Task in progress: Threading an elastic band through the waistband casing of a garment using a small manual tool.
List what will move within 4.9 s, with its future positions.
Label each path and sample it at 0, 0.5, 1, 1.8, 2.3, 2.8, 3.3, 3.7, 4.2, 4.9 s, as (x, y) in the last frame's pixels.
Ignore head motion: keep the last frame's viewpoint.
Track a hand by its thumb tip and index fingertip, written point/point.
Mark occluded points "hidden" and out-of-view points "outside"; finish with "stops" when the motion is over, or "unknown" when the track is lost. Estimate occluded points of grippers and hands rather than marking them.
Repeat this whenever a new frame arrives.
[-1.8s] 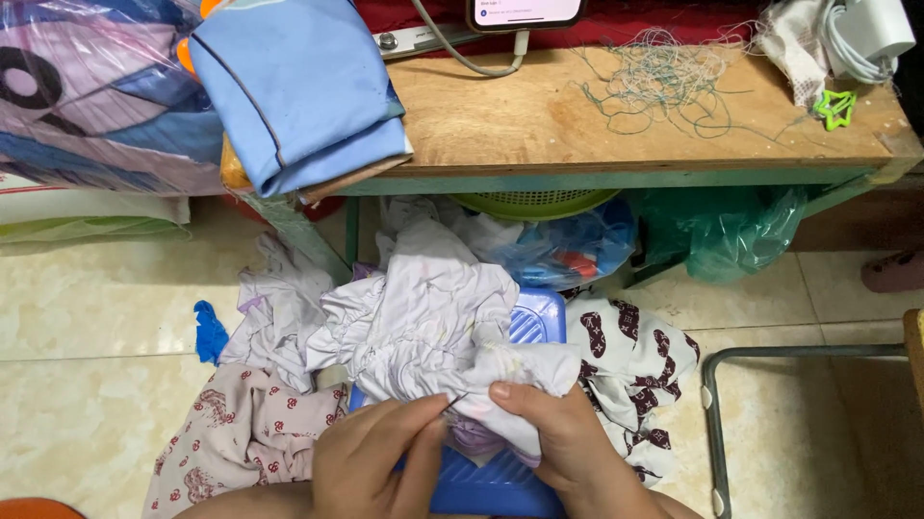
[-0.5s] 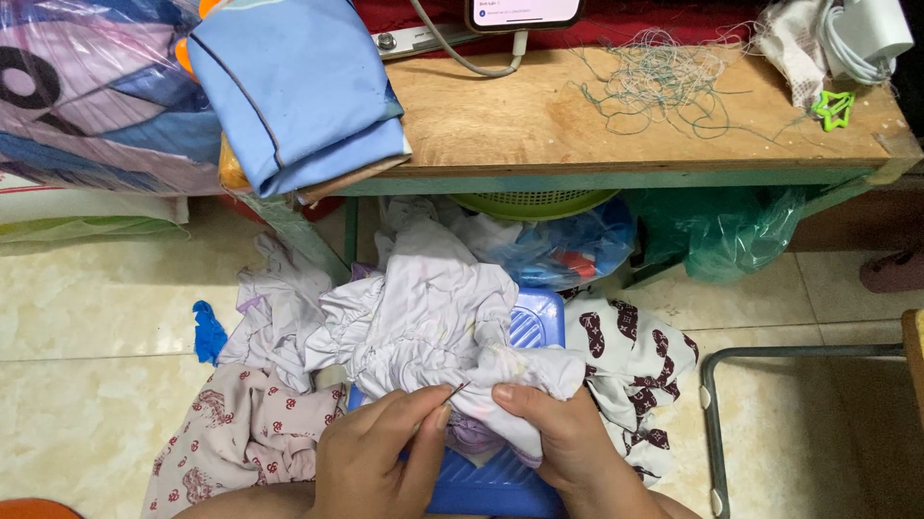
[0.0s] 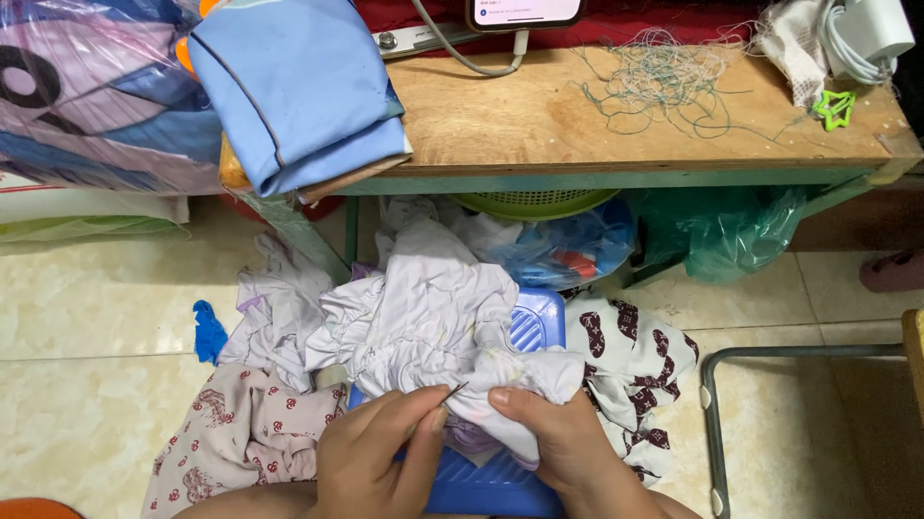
right hand: (494, 395)/(482, 358) (494, 391)/(485, 365) (490, 393)/(478, 356) (494, 399)/(487, 352) (492, 402)/(489, 351) (499, 399)/(491, 358) (498, 394)/(488, 356) (490, 403)/(482, 369) (497, 387)/(484, 339) (491, 389)/(481, 347)

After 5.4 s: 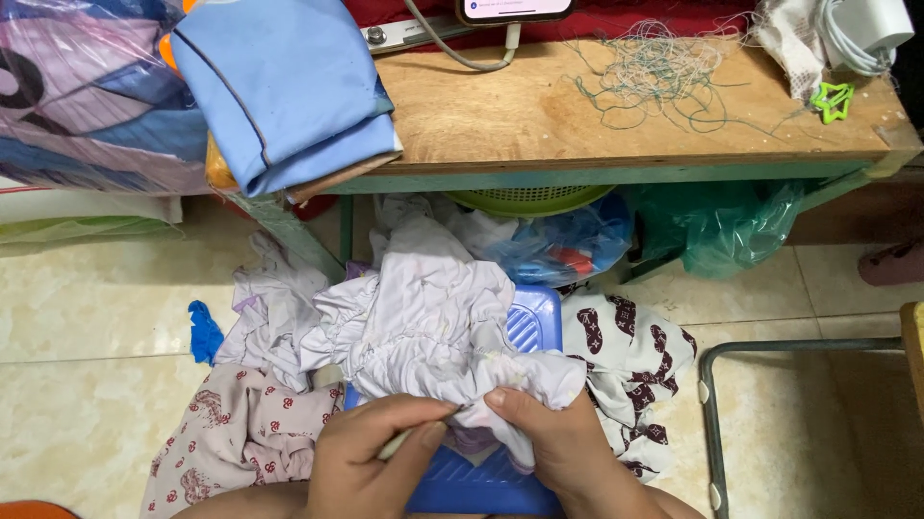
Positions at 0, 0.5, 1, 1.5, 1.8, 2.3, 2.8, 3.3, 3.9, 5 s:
small cream-handled seam ripper: (406, 435) (448, 407) (447, 404) (417, 412) (411, 414) (452, 408) (448, 401) (417, 434) (429, 407) (430, 413)
left hand: (440, 424)/(451, 410) (439, 420)/(449, 400) (442, 414)/(449, 392) (430, 409)/(435, 388) (432, 405)/(439, 384) (448, 421)/(451, 398) (441, 414)/(447, 390) (445, 424)/(454, 409) (433, 411)/(445, 402) (456, 414)/(458, 386)
right hand: (490, 392)/(486, 366) (491, 384)/(479, 340) (488, 389)/(479, 342) (484, 392)/(480, 352) (487, 387)/(474, 337) (486, 385)/(477, 342) (484, 387)/(478, 344) (482, 390)/(481, 362) (463, 403)/(469, 348) (466, 405)/(467, 357)

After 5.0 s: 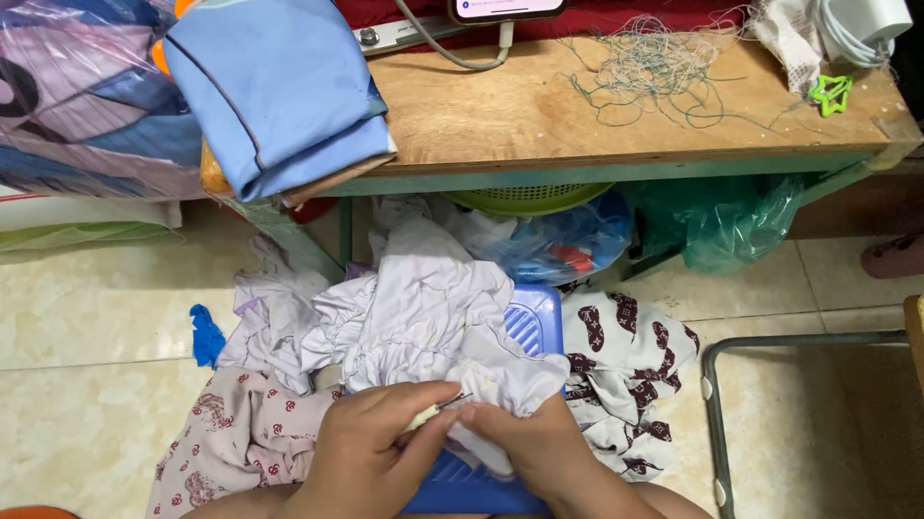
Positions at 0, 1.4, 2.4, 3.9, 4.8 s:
small cream-handled seam ripper: (427, 414) (406, 427) (429, 413) (383, 401) (202, 381)
left hand: (453, 415)/(455, 386) (432, 433)/(435, 410) (434, 421)/(437, 394) (423, 404)/(417, 367) (253, 380)/(263, 379)
right hand: (465, 405)/(465, 357) (486, 399)/(469, 366) (481, 399)/(471, 359) (458, 410)/(467, 353) (475, 409)/(463, 353)

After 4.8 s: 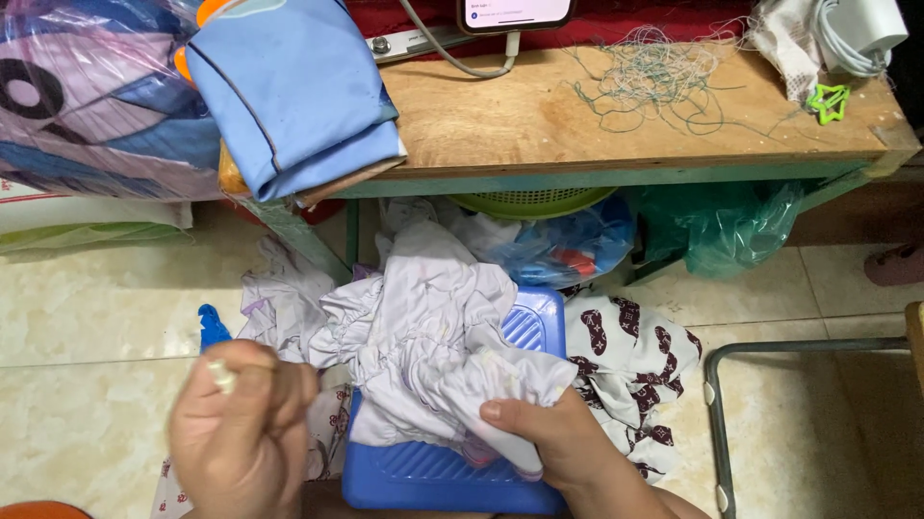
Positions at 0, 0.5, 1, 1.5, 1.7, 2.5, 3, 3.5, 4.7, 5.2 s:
small cream-handled seam ripper: (222, 375) (437, 414) (405, 417) (445, 413) (445, 412) (446, 413) (450, 410) (445, 408) (426, 413) (434, 415)
left hand: (271, 375)/(279, 375) (465, 410)/(461, 390) (437, 422)/(435, 391) (445, 427)/(447, 397) (445, 424)/(443, 397) (446, 424)/(448, 398) (450, 421)/(447, 396) (444, 421)/(445, 397) (430, 420)/(436, 397) (450, 407)/(452, 395)
right hand: (483, 408)/(470, 354) (486, 417)/(470, 367) (498, 397)/(483, 345) (500, 403)/(485, 341) (496, 403)/(484, 339) (501, 404)/(486, 344) (496, 405)/(490, 354) (494, 405)/(484, 348) (492, 406)/(485, 347) (487, 413)/(481, 373)

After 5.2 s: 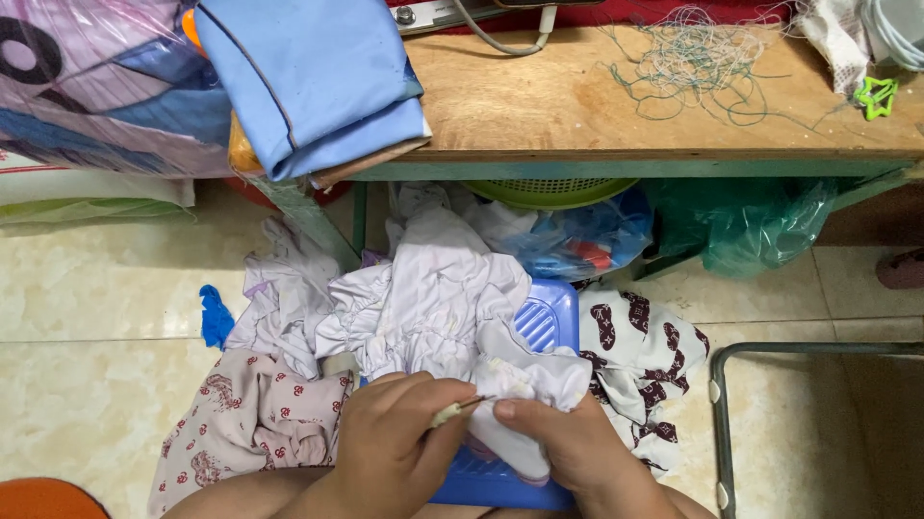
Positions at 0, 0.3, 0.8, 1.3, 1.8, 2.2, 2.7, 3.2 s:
small cream-handled seam ripper: (449, 412) (379, 400) (283, 400) (476, 437) (369, 404) (387, 417) (365, 414) (389, 421)
left hand: (465, 405)/(467, 391) (415, 385)/(418, 383) (334, 380)/(329, 372) (494, 440)/(479, 378) (393, 377)/(424, 368) (405, 383)/(437, 378) (382, 375)/(412, 369) (406, 385)/(444, 365)
right hand: (499, 409)/(492, 367) (505, 407)/(493, 360) (523, 398)/(494, 341) (530, 404)/(497, 340) (520, 401)/(515, 329) (488, 404)/(490, 390) (527, 394)/(528, 387) (516, 393)/(509, 389)

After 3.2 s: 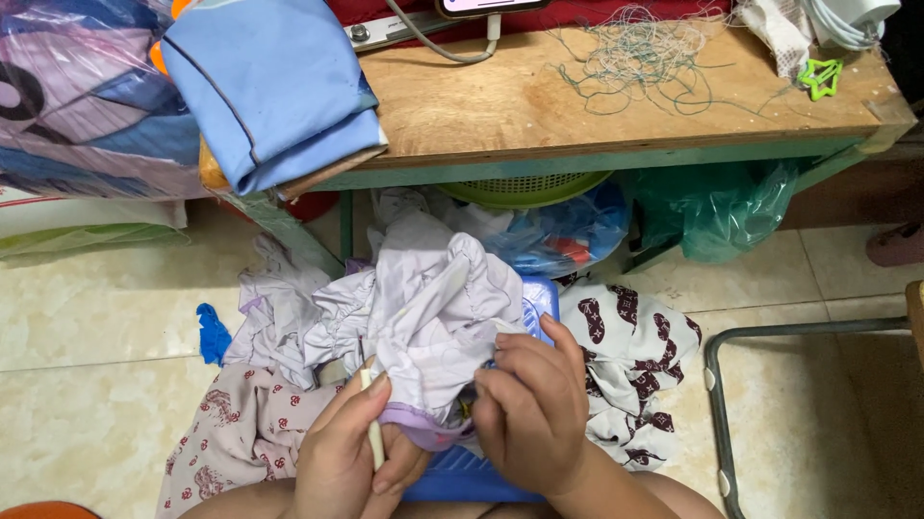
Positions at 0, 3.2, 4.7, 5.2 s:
small cream-handled seam ripper: (372, 418) (372, 368) (485, 463) (401, 398)
left hand: (388, 383)/(425, 362) (389, 353)/(395, 327) (480, 463)/(494, 407) (423, 389)/(416, 346)

